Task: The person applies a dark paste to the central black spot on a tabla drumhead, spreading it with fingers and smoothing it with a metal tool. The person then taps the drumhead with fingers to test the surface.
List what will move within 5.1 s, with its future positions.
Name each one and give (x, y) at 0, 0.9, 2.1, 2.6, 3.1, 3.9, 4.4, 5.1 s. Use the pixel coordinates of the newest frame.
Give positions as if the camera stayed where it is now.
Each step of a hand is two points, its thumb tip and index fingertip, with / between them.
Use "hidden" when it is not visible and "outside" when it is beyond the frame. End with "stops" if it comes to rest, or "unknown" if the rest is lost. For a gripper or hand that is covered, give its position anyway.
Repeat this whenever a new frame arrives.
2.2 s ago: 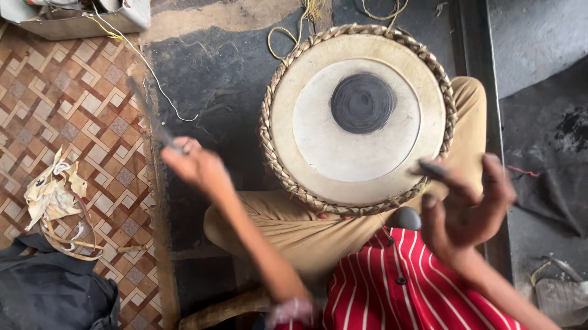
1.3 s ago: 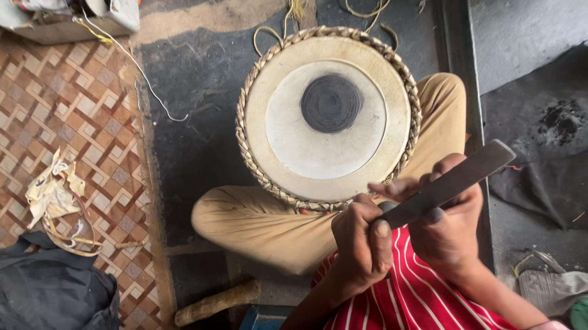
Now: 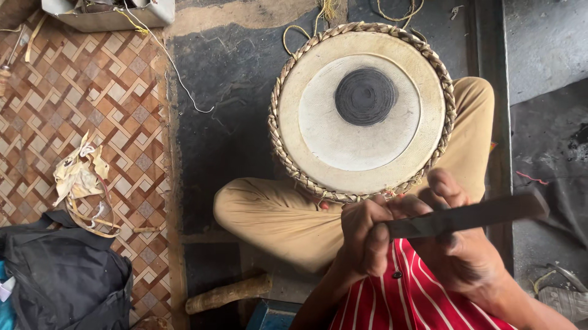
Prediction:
thin flexible metal scraper blade: (455, 218) (443, 224) (386, 177) (381, 175) (387, 174) (371, 116) (369, 78) (370, 97)
left hand: (384, 226)/(385, 224) (451, 233)/(425, 238) (359, 202)/(334, 195) (355, 204)/(331, 195) (360, 202)/(337, 194) (328, 132)/(321, 111) (313, 110)/(315, 88) (315, 131)/(320, 107)
right hand: (453, 245)/(440, 195) (479, 238)/(461, 215) unknown

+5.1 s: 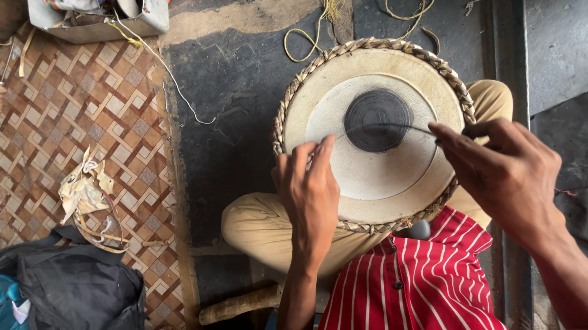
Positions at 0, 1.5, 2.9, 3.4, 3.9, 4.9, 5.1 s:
thin flexible metal scraper blade: (386, 125) (469, 129) (523, 95) (437, 147) (245, 83) (260, 92) (260, 92)
left hand: (326, 160)/(332, 136) (389, 189)/(393, 171) (460, 199)/(457, 180) (406, 219)/(406, 199) (257, 97)/(245, 94) (321, 85)/(311, 49) (320, 85)/(311, 48)
right hand: (446, 149)/(434, 126) (505, 141)/(560, 108) unknown

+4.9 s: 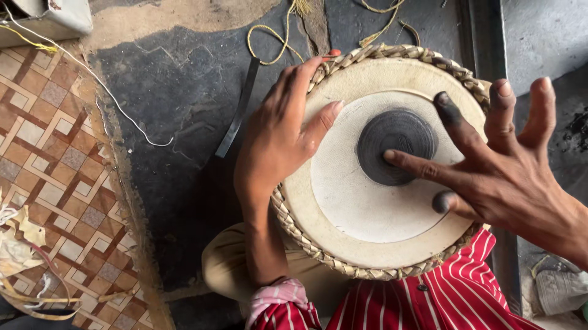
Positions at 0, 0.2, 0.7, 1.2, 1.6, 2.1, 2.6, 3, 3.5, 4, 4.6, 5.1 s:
right hand: (432, 205)/(407, 156) (434, 195)/(415, 147) (428, 195)/(408, 150) (433, 209)/(403, 161) (438, 189)/(418, 148) (428, 181)/(416, 140) (427, 195)/(406, 156) (433, 196)/(415, 157) (430, 187)/(413, 146) (427, 185)/(414, 141) (432, 188)/(418, 148) (428, 188)/(412, 146)

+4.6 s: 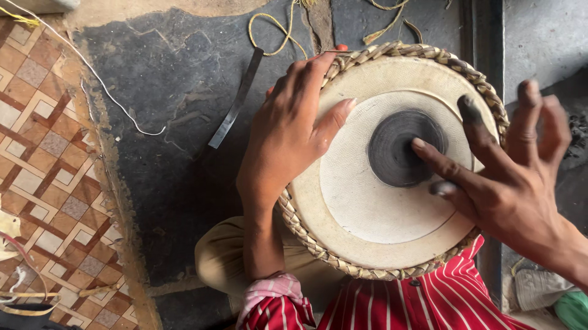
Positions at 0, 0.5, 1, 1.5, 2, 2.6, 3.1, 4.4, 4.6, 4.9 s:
thin flexible metal scraper blade: (239, 99) (239, 99) (239, 99) (239, 99) (242, 96) (170, 201) (466, 233) (486, 227) (464, 220) (433, 133)
left hand: (351, 104)/(331, 51) (352, 103)/(332, 49) (351, 104)/(332, 51) (350, 102)/(335, 52) (236, 101)/(197, 95) (197, 167)/(178, 154) (443, 316)/(419, 284) (453, 280)/(437, 242) (418, 253)/(411, 214) (353, 202)/(360, 167)
right hand: (433, 191)/(421, 152) (429, 191)/(415, 150) (429, 192)/(415, 150) (442, 182)/(428, 143) (494, 178)/(571, 148) (506, 284)/(465, 200) (492, 263)/(443, 245) (537, 219)/(567, 187) (528, 205)/(528, 198) (504, 172)/(517, 148)

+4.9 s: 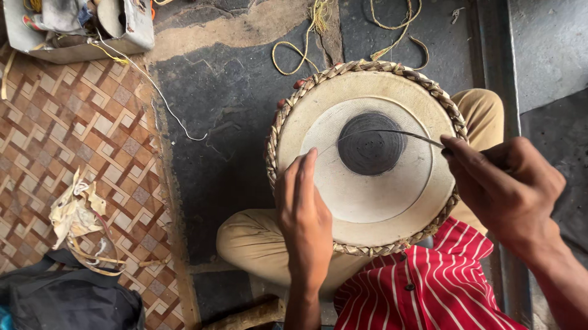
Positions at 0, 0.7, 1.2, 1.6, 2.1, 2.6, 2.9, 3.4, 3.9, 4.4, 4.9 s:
thin flexible metal scraper blade: (381, 130) (381, 150) (386, 148) (387, 140) (388, 137) (409, 144) (492, 134) (502, 138) (545, 165) (528, 179) (556, 157)
left hand: (313, 183)/(312, 154) (316, 183)/(317, 163) (320, 182)/(322, 163) (322, 182)/(324, 163) (323, 178)/(326, 158) (339, 189)/(341, 174) (384, 198)/(386, 192) (423, 211)/(419, 197) (454, 225)/(455, 208) (475, 236)/(466, 223) (397, 277)/(415, 247)
right hand: (450, 164)/(452, 142) (446, 180)/(445, 161) (452, 176)/(448, 155) (454, 166)/(452, 145) (455, 163)/(453, 144) (482, 163)/(524, 145) (433, 178)/(528, 122) (578, 142)/outside (531, 200)/(571, 173) (578, 193)/(560, 184) (554, 187)/(555, 170)

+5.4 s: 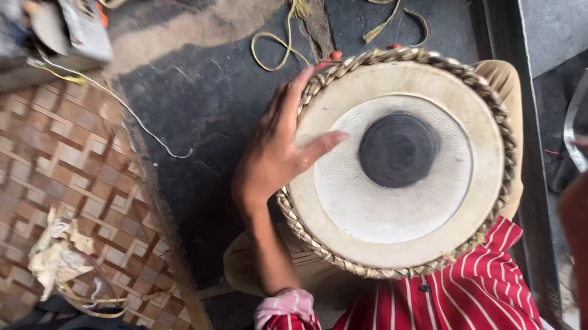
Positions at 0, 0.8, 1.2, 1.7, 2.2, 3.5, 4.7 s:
left hand: (333, 132)/(301, 69) (350, 137)/(307, 72) (349, 137)/(309, 74) (346, 136)/(313, 68) (346, 134)/(311, 73) (345, 133)/(312, 84) (342, 132)/(311, 85)
right hand: (540, 189)/(546, 140) (446, 221)/(423, 161) (437, 205)/(417, 151) (437, 197)/(410, 161) (424, 198)/(413, 149) (414, 205)/(399, 159) (436, 201)/(422, 154)

